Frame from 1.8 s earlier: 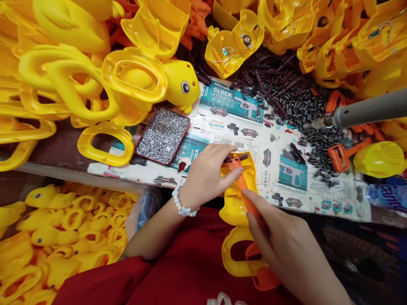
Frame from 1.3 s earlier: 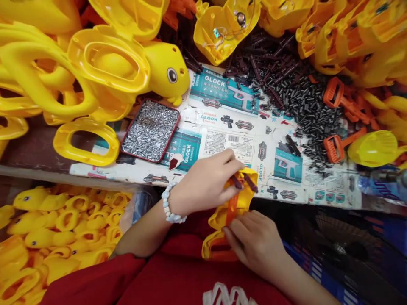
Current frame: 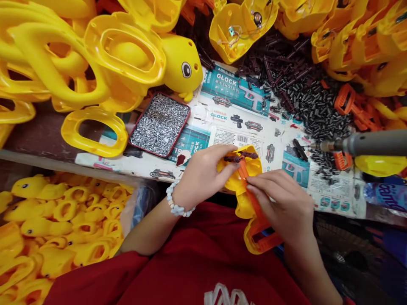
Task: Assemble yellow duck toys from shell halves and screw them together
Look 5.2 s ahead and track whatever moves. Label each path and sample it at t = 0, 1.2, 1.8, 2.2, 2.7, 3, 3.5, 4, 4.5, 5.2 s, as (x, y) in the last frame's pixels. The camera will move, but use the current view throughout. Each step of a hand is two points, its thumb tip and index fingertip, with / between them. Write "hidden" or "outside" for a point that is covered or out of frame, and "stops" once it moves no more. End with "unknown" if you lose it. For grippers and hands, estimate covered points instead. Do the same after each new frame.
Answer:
yellow duck shell half with screw holes: (244, 197) (242, 184) (247, 206) (234, 212) (236, 219) (279, 166) (217, 147) (219, 148) (212, 149) (216, 150)
orange trigger lever: (256, 203) hidden (247, 214) (236, 216) (237, 225) (270, 181) (207, 155) (209, 157) (201, 161) (210, 165)
smooth yellow duck shell half: hidden hidden hidden hidden hidden hidden outside (240, 182) (208, 212) (205, 211)
left hand: (236, 162)/(239, 150) (239, 178)/(239, 167) (236, 175)/(247, 162) (243, 176)/(255, 171) (236, 183)/(243, 180) (224, 190)/(222, 156) (176, 178)/(173, 165) (174, 165)/(170, 156) (162, 172)/(162, 165) (178, 196)/(187, 183)
right hand: (253, 181)/(248, 181) (253, 166)/(248, 165) (267, 177)/(263, 167) (262, 177)/(257, 178) (259, 188)/(257, 187) (330, 134)/(326, 128) outside (300, 171)/(289, 149) (266, 205)/(260, 181) (263, 191)/(252, 176)

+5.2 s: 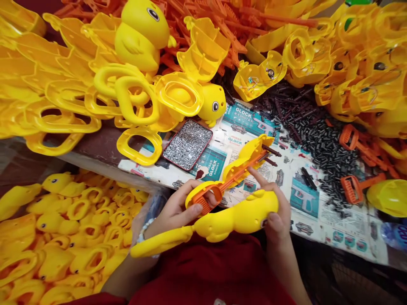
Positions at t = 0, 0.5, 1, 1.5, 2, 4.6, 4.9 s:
yellow duck shell half with screw holes: (235, 169) (254, 168) (256, 170) (255, 171) (254, 172) (261, 204) (247, 204)
orange trigger lever: (229, 181) hidden hidden hidden hidden (300, 222) (304, 209)
smooth yellow duck shell half: (219, 224) (250, 208) (278, 193) (280, 196) (276, 194) (221, 175) hidden
left hand: (202, 205)/(208, 195) (215, 215)/(236, 198) (222, 220)/(237, 215) (221, 224)/(242, 216) (219, 223)/(240, 213) (209, 203)/(217, 171) (240, 221)/(242, 170)

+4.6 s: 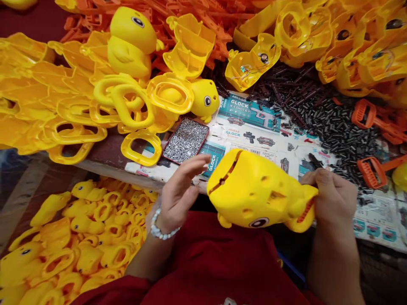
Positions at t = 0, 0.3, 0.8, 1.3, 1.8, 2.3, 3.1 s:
yellow duck shell half with screw holes: (264, 195) (243, 194) (242, 195) (241, 195) (241, 195) (240, 194) (242, 199)
orange trigger lever: (307, 210) (301, 194) (292, 190) (291, 189) (290, 188) (289, 186) hidden
smooth yellow duck shell half: (221, 169) hidden hidden hidden hidden hidden (241, 176)
left hand: (202, 194)/(209, 163) (237, 211)/(235, 160) (228, 200)/(228, 167) (225, 202)/(225, 170) (221, 204)/(224, 166) (227, 216)/(229, 167) (242, 214)/(228, 158)
right hand: (314, 169)/(304, 185) (239, 210)/(249, 172) (227, 212)/(243, 175) (227, 213)/(242, 176) (228, 214)/(242, 177) (228, 214)/(240, 178) (260, 181)/(256, 175)

